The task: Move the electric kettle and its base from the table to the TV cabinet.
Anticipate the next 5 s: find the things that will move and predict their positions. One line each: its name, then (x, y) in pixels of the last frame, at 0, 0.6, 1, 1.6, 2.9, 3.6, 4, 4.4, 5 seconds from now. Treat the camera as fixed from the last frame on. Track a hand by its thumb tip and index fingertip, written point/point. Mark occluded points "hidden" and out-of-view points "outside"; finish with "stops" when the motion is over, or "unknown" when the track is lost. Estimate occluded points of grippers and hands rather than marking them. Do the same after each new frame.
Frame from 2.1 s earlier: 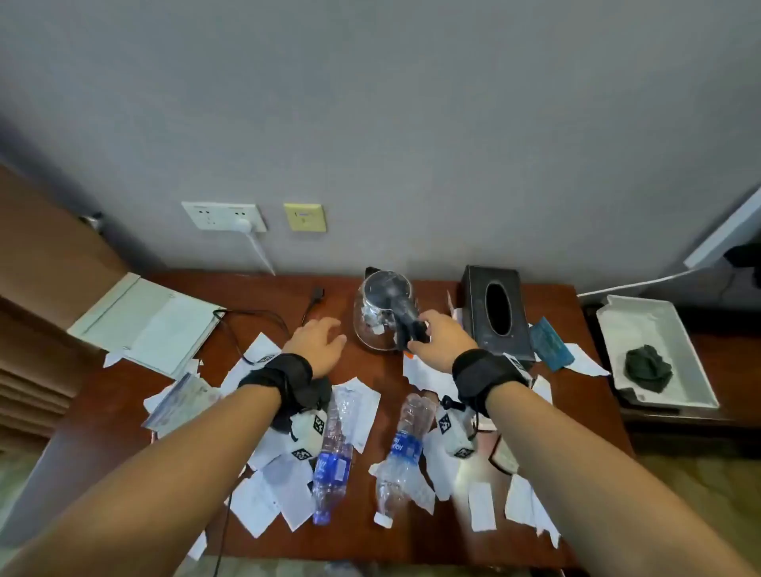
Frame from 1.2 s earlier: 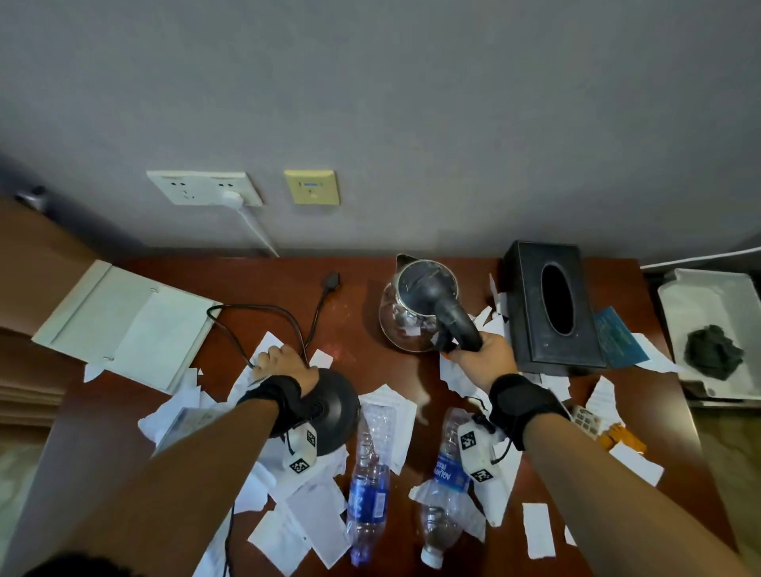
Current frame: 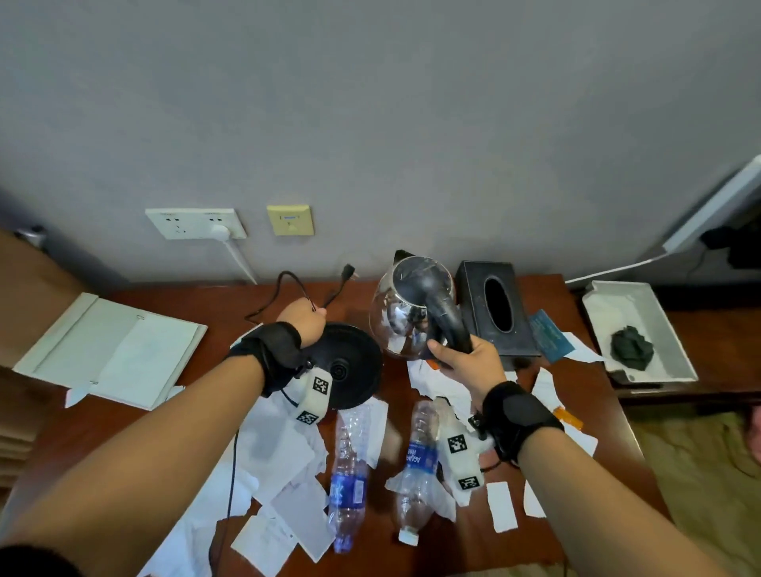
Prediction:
steel electric kettle: (415, 308) (636, 395) outside outside outside outside outside outside outside
round black kettle base with cord: (341, 366) (474, 401) (652, 492) outside outside outside outside outside outside
left hand: (321, 310)/(317, 326) (455, 338)/(441, 349) (632, 416)/(602, 412) outside/(758, 388) outside outside outside outside outside
right hand: (427, 346)/(434, 343) (595, 416)/(603, 412) outside outside outside outside outside outside outside

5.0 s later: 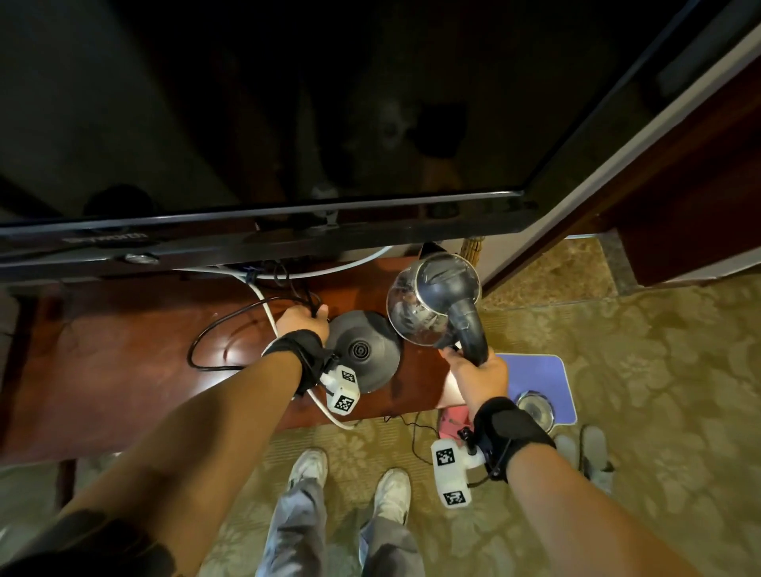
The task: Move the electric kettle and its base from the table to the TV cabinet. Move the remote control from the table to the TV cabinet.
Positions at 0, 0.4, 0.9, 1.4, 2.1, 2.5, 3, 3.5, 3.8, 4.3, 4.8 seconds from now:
steel electric kettle: (435, 300) (430, 280) stops
round black kettle base with cord: (360, 351) (380, 350) stops
left hand: (325, 304)/(318, 325) (335, 313)/(325, 331) (354, 345)/(316, 328) (290, 374)/(281, 356) unknown
right hand: (445, 348)/(453, 344) (437, 321)/(447, 323) (451, 348)/(494, 326) (361, 357)/(362, 327) unknown

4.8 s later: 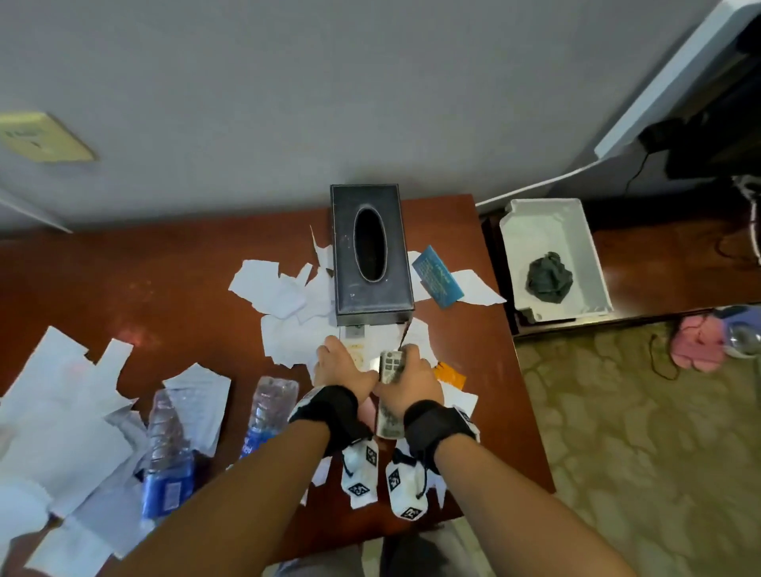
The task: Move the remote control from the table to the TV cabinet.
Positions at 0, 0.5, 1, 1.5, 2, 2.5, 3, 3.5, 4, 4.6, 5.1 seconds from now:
white remote with display: (353, 350) (375, 378) (579, 421) outside outside outside outside outside outside outside outside
grey TV remote: (390, 393) (438, 388) (638, 464) outside outside outside outside outside outside stops
left hand: (375, 374)/(344, 351) (387, 417)/(354, 371) (590, 471)/(564, 427) outside outside outside outside outside outside outside outside
right hand: (371, 378)/(397, 356) (426, 385)/(448, 350) (631, 458)/(664, 414) outside outside outside outside outside outside outside outside

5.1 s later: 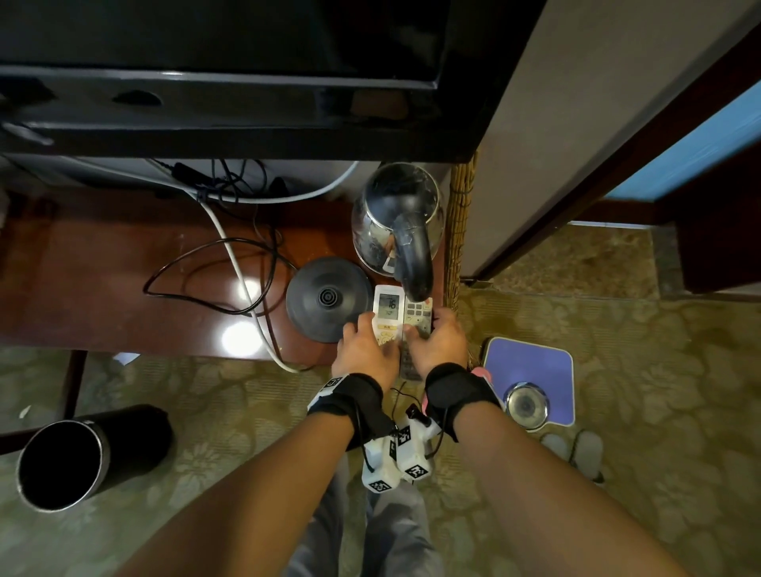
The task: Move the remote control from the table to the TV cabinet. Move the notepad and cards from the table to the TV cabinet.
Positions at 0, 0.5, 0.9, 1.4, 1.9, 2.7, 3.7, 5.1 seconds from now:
left hand: (397, 339)/(375, 318) (365, 351)/(356, 314) (68, 432)/(77, 385) outside outside outside outside outside
right hand: (406, 326)/(428, 311) (401, 326)/(406, 313) (82, 398)/(89, 367) outside outside outside outside outside

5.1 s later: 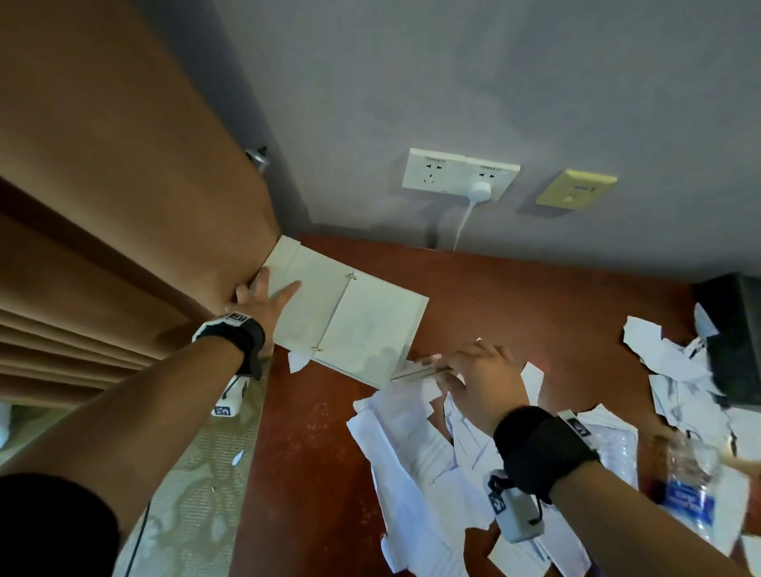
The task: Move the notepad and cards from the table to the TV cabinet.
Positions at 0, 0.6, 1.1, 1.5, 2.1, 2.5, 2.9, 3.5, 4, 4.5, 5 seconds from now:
pale notepad folder: (342, 312) (357, 312) (492, 282) outside outside outside outside outside outside outside outside
printed card in clear acrylic stand: (419, 372) (429, 367) (572, 388) outside outside outside outside outside outside outside outside
left hand: (263, 344)/(300, 282) (303, 315)/(285, 297) (477, 284)/(491, 237) outside outside outside outside outside outside outside outside
right hand: (444, 380)/(436, 375) (455, 363)/(447, 362) (616, 393)/(615, 389) outside outside outside outside outside outside outside outside

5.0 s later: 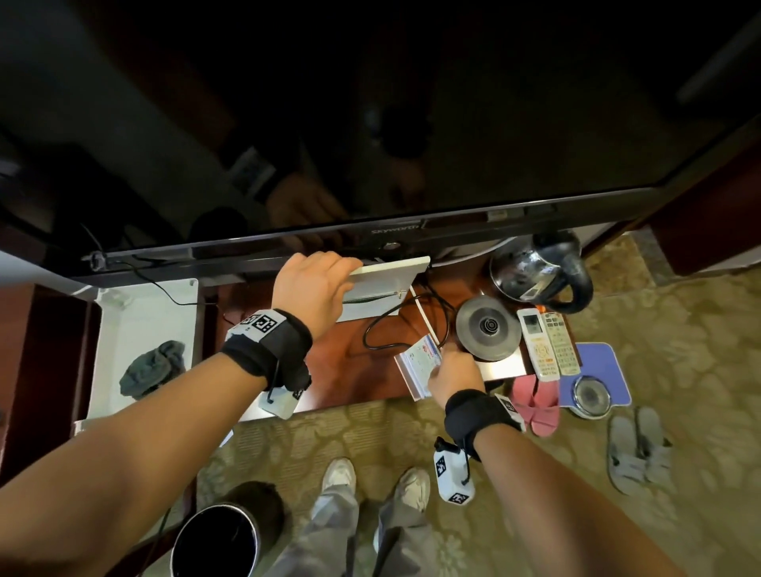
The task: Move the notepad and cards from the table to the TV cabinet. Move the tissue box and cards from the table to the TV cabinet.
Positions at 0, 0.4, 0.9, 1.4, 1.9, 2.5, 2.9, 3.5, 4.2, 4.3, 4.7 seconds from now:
pale notepad folder: (372, 289) (369, 282) (368, 280) (357, 280) (364, 287) stops
printed card in clear acrylic stand: (420, 366) (424, 371) (421, 360) (422, 363) (424, 382) (424, 382) hidden hidden hidden hidden hidden
left hand: (344, 287)/(353, 265) (323, 283)/(356, 248) (337, 306)/(357, 267) (341, 326)/(357, 298) (283, 360)/(269, 328) outside outside outside outside outside outside
right hand: (436, 369)/(442, 360) (438, 374)/(442, 365) (437, 366)/(436, 346) (428, 360)/(434, 337) (374, 335)/(378, 307) outside outside outside outside outside outside

